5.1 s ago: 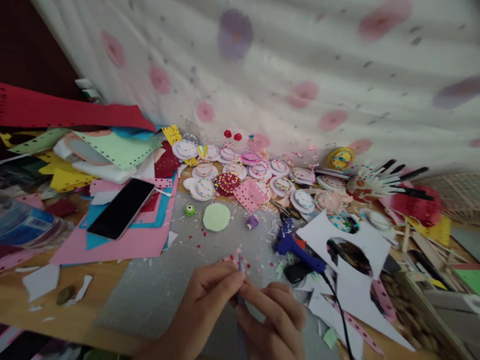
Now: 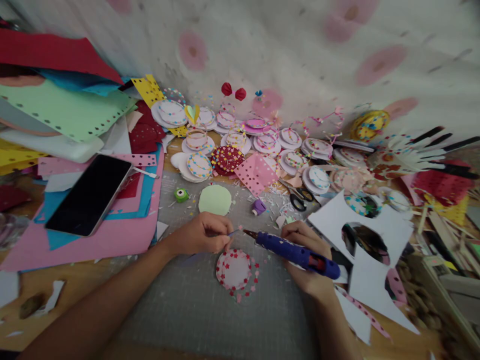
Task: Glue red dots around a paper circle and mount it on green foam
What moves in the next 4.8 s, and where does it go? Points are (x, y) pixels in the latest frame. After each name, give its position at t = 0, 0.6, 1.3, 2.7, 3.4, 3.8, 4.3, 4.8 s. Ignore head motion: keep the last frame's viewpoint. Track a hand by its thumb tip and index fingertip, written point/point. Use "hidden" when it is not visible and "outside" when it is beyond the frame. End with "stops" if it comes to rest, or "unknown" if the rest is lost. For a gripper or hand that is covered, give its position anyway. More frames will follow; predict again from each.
blue hot glue gun: (294, 253) (293, 253) (292, 252) (300, 220) (323, 257) stops
purple tweezers: (216, 241) (216, 243) (215, 245) (219, 239) (219, 290) (263, 270) (306, 246) (288, 246)
white paper circle with red and pink dots: (235, 270) (235, 270) (235, 270) (235, 270) (235, 270) (235, 270) (240, 260) (240, 252)
tiny pink dot: (241, 228) (241, 230) (241, 230) (239, 229) hidden hidden (257, 230) (246, 239)
left hand: (230, 241)/(215, 254) (231, 243)/(217, 255) (231, 244)/(215, 256) (230, 242)/(213, 255) (237, 249)/(234, 278) (235, 262)/(233, 291) (242, 266)/(235, 276) (239, 250)/(232, 259)
right hand: (280, 251)/(286, 255) (282, 251)/(287, 256) (281, 252)/(286, 256) (295, 233)/(301, 215) (262, 306)/(265, 304) (263, 293)/(259, 311) (305, 237)/(311, 236) (284, 235)/(290, 240)

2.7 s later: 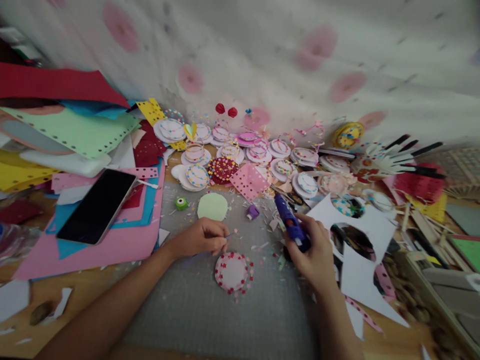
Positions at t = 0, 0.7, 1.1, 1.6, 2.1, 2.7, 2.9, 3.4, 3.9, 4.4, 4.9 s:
blue hot glue gun: (291, 222) (314, 256) stops
purple tweezers: (217, 241) (217, 281) (253, 260) (292, 241) (278, 243) (273, 247) stops
white paper circle with red and pink dots: (233, 272) (233, 272) (233, 272) (237, 261) (238, 254) (240, 250) stops
tiny pink dot: (235, 231) hidden hidden (250, 230) (241, 239) (236, 242) stops
left hand: (227, 243)/(212, 256) (231, 245)/(230, 271) (230, 255)/(229, 283) (238, 263)/(232, 274) (235, 250)/(229, 259) (237, 250)/(232, 259) stops
right hand: (287, 234)/(291, 216) (254, 295)/(256, 291) (253, 279)/(251, 297) (290, 233)/(297, 233) (274, 234)/(280, 239) (268, 236)/(276, 244) stops

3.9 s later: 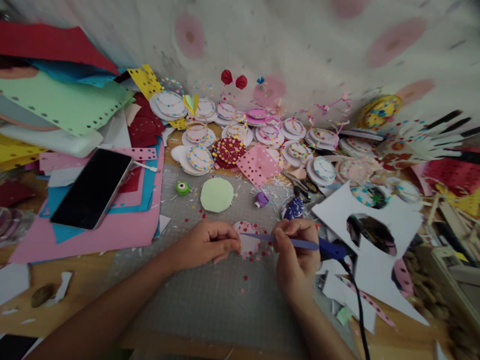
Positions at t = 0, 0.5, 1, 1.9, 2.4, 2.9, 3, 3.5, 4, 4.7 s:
purple tweezers: (285, 240) (286, 242) (287, 241) (287, 241) (285, 241) (303, 225) (309, 219) (323, 225) (311, 223) (230, 213)
white paper circle with red and pink dots: (246, 239) (246, 239) (246, 239) (246, 239) (246, 240) (240, 243) (234, 250) (238, 273) (234, 268) (232, 268)
left hand: (241, 243)/(237, 252) (241, 243)/(237, 253) (240, 243)/(238, 253) (239, 243)/(234, 253) (241, 244)/(237, 255) (238, 245)/(228, 254) (230, 245)/(222, 254) (227, 272)/(220, 273) (225, 256)/(224, 262) (155, 181)/(168, 207)
right hand: (279, 229)/(288, 237) (281, 230)/(290, 238) (280, 230)/(289, 237) (282, 229)/(290, 238) (278, 229)/(287, 238) (330, 219)/(324, 222) (333, 218)/(323, 218) (321, 227)/(319, 220) (324, 230)/(321, 228) (217, 220)/(215, 217)

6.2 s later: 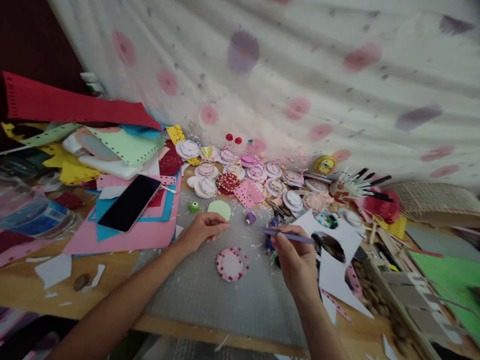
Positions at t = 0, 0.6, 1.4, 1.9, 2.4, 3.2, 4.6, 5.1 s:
blue hot glue gun: (273, 238) (273, 238) (273, 238) (273, 238) (273, 238) (273, 238) (289, 230) (274, 233)
purple tweezers: (285, 235) (266, 223) (263, 231) (261, 232) (266, 230) (249, 266) (221, 241) (219, 239)
tiny red dot: (229, 226) (231, 229) (235, 232) (236, 232) (239, 229) (235, 234) (233, 218) (235, 226)
left hand: (229, 227)/(227, 229) (230, 228)/(232, 234) (234, 232)/(236, 236) (234, 234)/(235, 237) (232, 231)/(232, 236) (246, 248)/(232, 279) (232, 228)/(220, 245) (232, 234)/(217, 250)
right hand: (279, 235)/(282, 231) (261, 223)/(265, 221) (252, 230)/(259, 230) (250, 231)/(257, 231) (256, 229)/(263, 230) (256, 273)/(245, 269) (274, 235)/(275, 236) (265, 240)/(267, 247)

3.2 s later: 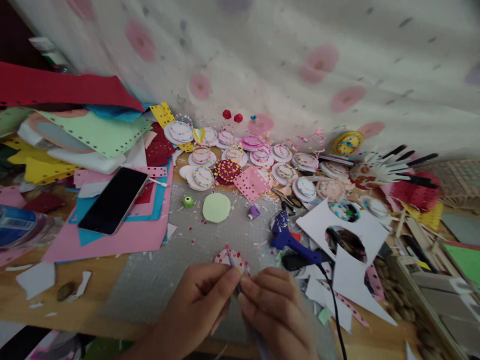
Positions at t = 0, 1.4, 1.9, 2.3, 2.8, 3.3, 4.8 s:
blue hot glue gun: (291, 243) (298, 234) (280, 243) (278, 245) (278, 246) (277, 247) (296, 245)
purple tweezers: (244, 295) (214, 246) (212, 245) (213, 248) (213, 249) (213, 248) (240, 297)
tiny red dot: (227, 247) (229, 218) (232, 227) (233, 230) (234, 231) (233, 230) (238, 245)
left hand: (240, 270)/(223, 307) (227, 230)/(214, 250) (227, 238)/(209, 258) (229, 242)/(208, 260) (229, 242)/(207, 259) (229, 242)/(208, 259) (254, 259)/(242, 286)
right hand: (253, 309)/(238, 302) (279, 236)/(280, 236) (268, 244)/(271, 252) (266, 246)/(272, 255) (267, 249)/(273, 257) (267, 249)/(274, 257) (238, 298)/(226, 301)

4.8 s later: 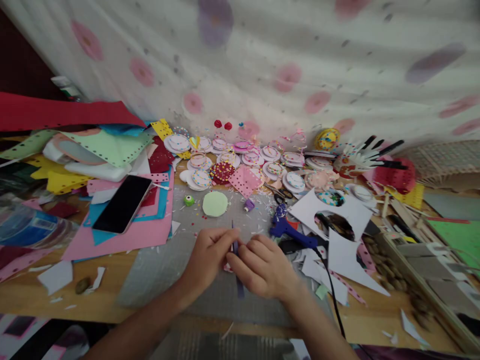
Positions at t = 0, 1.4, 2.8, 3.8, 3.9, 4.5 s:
purple tweezers: (236, 260) (262, 226) (259, 227) (259, 227) (259, 227) (272, 212)
white paper circle with red and pink dots: (228, 265) (236, 240) (235, 237) (235, 235) (234, 234) (229, 232)
left hand: (245, 229)/(238, 253) (231, 234)/(227, 245) (231, 236)/(229, 247) (231, 236)/(229, 247) (232, 236)/(229, 246) (227, 231)/(220, 247)
right hand: (234, 261)/(225, 264) (258, 223)/(267, 224) (255, 227)/(261, 225) (255, 226)/(260, 226) (256, 226)/(261, 227) (279, 207)/(282, 214)

